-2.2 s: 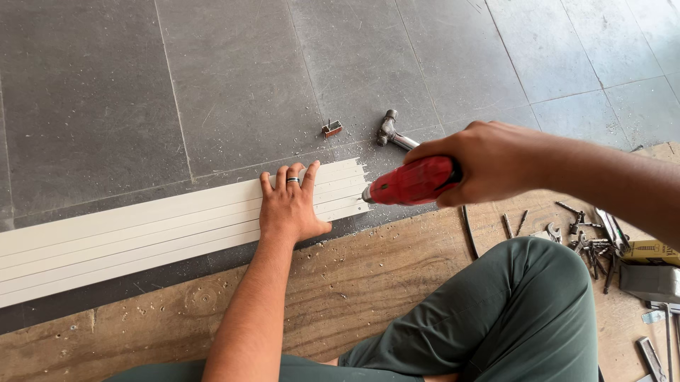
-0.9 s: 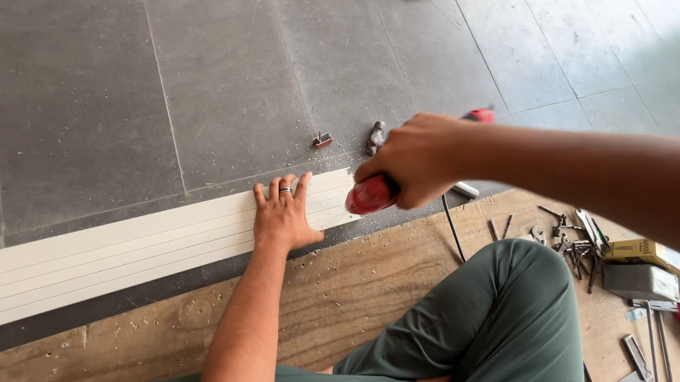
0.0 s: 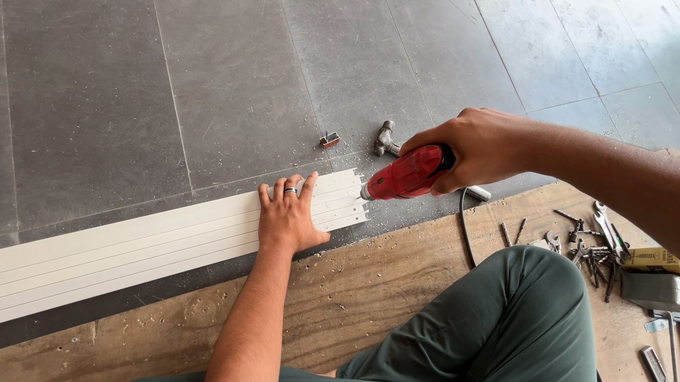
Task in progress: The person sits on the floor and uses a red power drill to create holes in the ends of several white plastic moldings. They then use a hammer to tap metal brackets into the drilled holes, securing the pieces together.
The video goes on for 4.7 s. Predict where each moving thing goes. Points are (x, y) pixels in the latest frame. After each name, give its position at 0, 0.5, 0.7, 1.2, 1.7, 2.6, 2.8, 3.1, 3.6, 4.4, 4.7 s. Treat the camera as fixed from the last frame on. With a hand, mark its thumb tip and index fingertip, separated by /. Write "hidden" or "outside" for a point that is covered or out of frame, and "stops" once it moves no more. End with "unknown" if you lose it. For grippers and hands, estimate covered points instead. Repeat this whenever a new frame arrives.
red power drill: (409, 175) (409, 173) (408, 173) (409, 173) (388, 185) (394, 183) (383, 197) (395, 181) (405, 163) (388, 178) (403, 171)
right hand: (432, 198)/(398, 152) (430, 198)/(398, 152) (432, 197)/(398, 151) (430, 197)/(399, 151) (417, 209)/(392, 170) (432, 191)/(381, 169) (426, 193)/(380, 185) (420, 194)/(383, 169) (428, 186)/(399, 139) (423, 188)/(376, 161) (429, 198)/(395, 153)

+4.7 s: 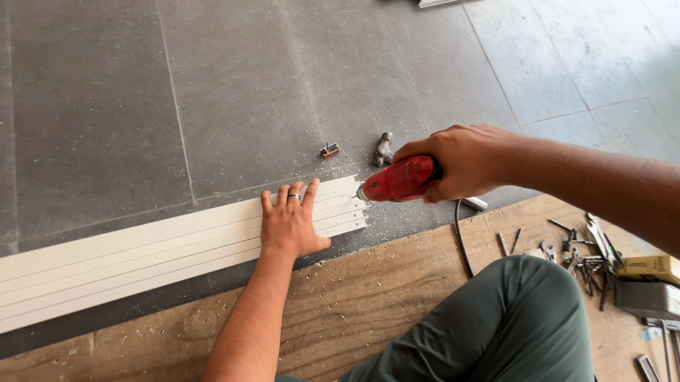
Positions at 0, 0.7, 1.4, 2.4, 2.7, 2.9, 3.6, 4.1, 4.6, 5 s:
red power drill: (402, 179) (367, 182) (370, 183) (383, 178) (374, 184) (372, 186) (412, 157) (404, 165) stops
bundle of white slats: (186, 248) (207, 237) (177, 250) (174, 253) (173, 257) stops
left hand: (324, 245)/(311, 180) (267, 175)/(267, 163) (319, 252)/(287, 181) (311, 252)/(290, 185) stops
right hand: (427, 206)/(394, 162) (400, 196)/(371, 170) (397, 199)/(376, 172) (419, 195)/(378, 163) (415, 196)/(370, 167) (412, 195)/(370, 173) (431, 185)/(402, 136) (427, 188)/(402, 145) stops

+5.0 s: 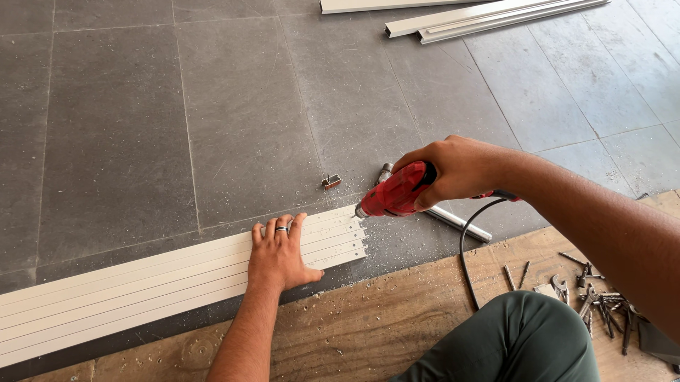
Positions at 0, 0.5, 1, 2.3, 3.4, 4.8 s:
red power drill: (398, 191) (397, 191) (363, 202) (378, 197) (387, 184) (364, 191)
right hand: (419, 213)/(398, 171) (419, 214)/(398, 172) (388, 207)/(375, 196) (409, 215)/(379, 183) (411, 206)/(390, 165) (392, 201)/(361, 181)

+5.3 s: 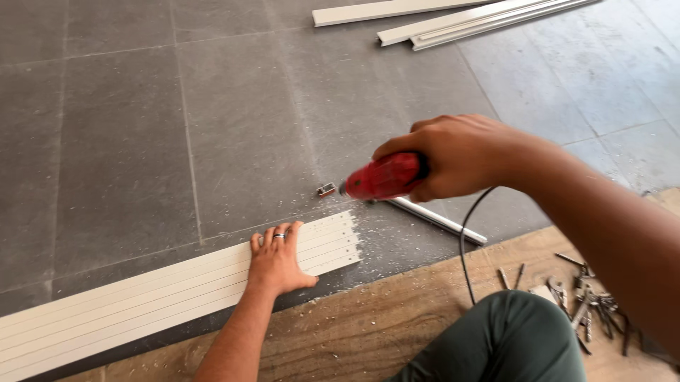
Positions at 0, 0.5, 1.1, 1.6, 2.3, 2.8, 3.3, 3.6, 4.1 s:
red power drill: (386, 177) (595, 280) outside outside hidden hidden hidden hidden hidden
bundle of white slats: (183, 296) (238, 290) (186, 319) (138, 321) (49, 356) outside outside outside outside
steel ball-peen hammer: (423, 214) (423, 214) (423, 214) (423, 214) (423, 214) (423, 214) (423, 214) (423, 214) (408, 205)
left hand: (313, 289)/(295, 223) (303, 279)/(284, 215) (246, 308)/(234, 232) (226, 305)/(225, 235) (202, 306)/(197, 234) (124, 327)/(124, 246) outside outside (222, 221)/(199, 184)
right hand: (417, 199)/(379, 158) (592, 321)/(600, 283) (553, 365)/(584, 341) (591, 364)/(642, 351) (308, 270)/(269, 221) (237, 291)/(196, 234) (48, 352)/outside (57, 334)/(35, 272) (401, 210)/(408, 199)

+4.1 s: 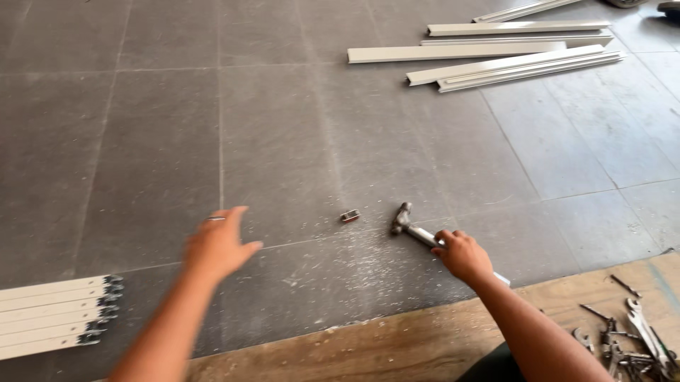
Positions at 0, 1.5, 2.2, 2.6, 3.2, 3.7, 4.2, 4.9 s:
steel ball-peen hammer: (441, 245) (530, 251) stops
ridged white molding: (526, 10) (526, 10) (526, 10) (526, 10) (526, 10) (526, 10) (526, 10) (517, 20)
flat white molding: (517, 28) (517, 28) (517, 28) (517, 28) (517, 28) (517, 28) (478, 27) (486, 39)
narrow white channel molding: (517, 39) (517, 39) (517, 39) (517, 39) (517, 39) (517, 39) (517, 39) (523, 8)
white channel molding: (457, 51) (457, 51) (457, 51) (457, 51) (457, 51) (457, 51) (457, 51) (469, 78)
left hand: (257, 247)/(239, 209) (432, 243)/(401, 217) (400, 254)/(366, 235) (379, 206)/(348, 188) (427, 135)/(416, 123) (483, 29)/outside (453, 51)/(452, 35) (462, 48)/(443, 35)
right hand: (433, 249)/(440, 238) (428, 234)/(391, 233) (457, 224)/(444, 227) (476, 176)/(472, 182) (490, 95)/(510, 81) (486, 145)/(506, 135) (487, 159)/(508, 150) (491, 123)/(510, 115)

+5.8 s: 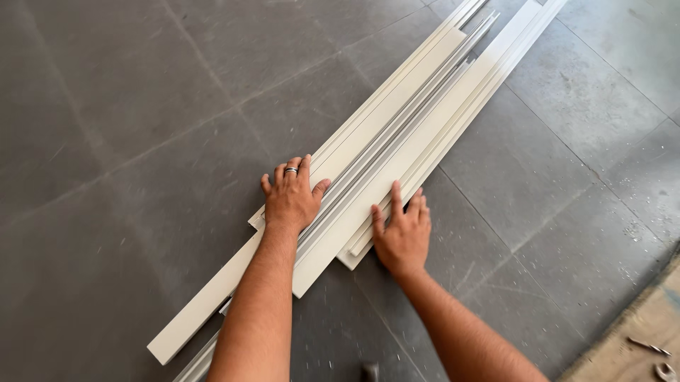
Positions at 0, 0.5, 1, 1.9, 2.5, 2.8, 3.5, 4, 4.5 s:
ridged white molding: (372, 101) (364, 232) outside stops
flat white molding: (331, 173) (300, 304) outside stops
narrow white channel molding: (367, 161) (350, 302) outside stops
white channel molding: (329, 215) (305, 326) (310, 328) outside outside outside outside outside outside
flat white molding: (414, 149) (393, 257) (375, 300) (375, 300) outside outside outside stops
ridged white molding: (452, 129) (415, 262) (425, 297) outside outside outside stops
left hand: (328, 179)/(305, 156) (296, 273)/(282, 241) outside outside outside outside outside outside outside
right hand: (373, 208)/(397, 181) (305, 370)/(337, 319) (342, 381)/(337, 367) outside outside outside outside outside outside

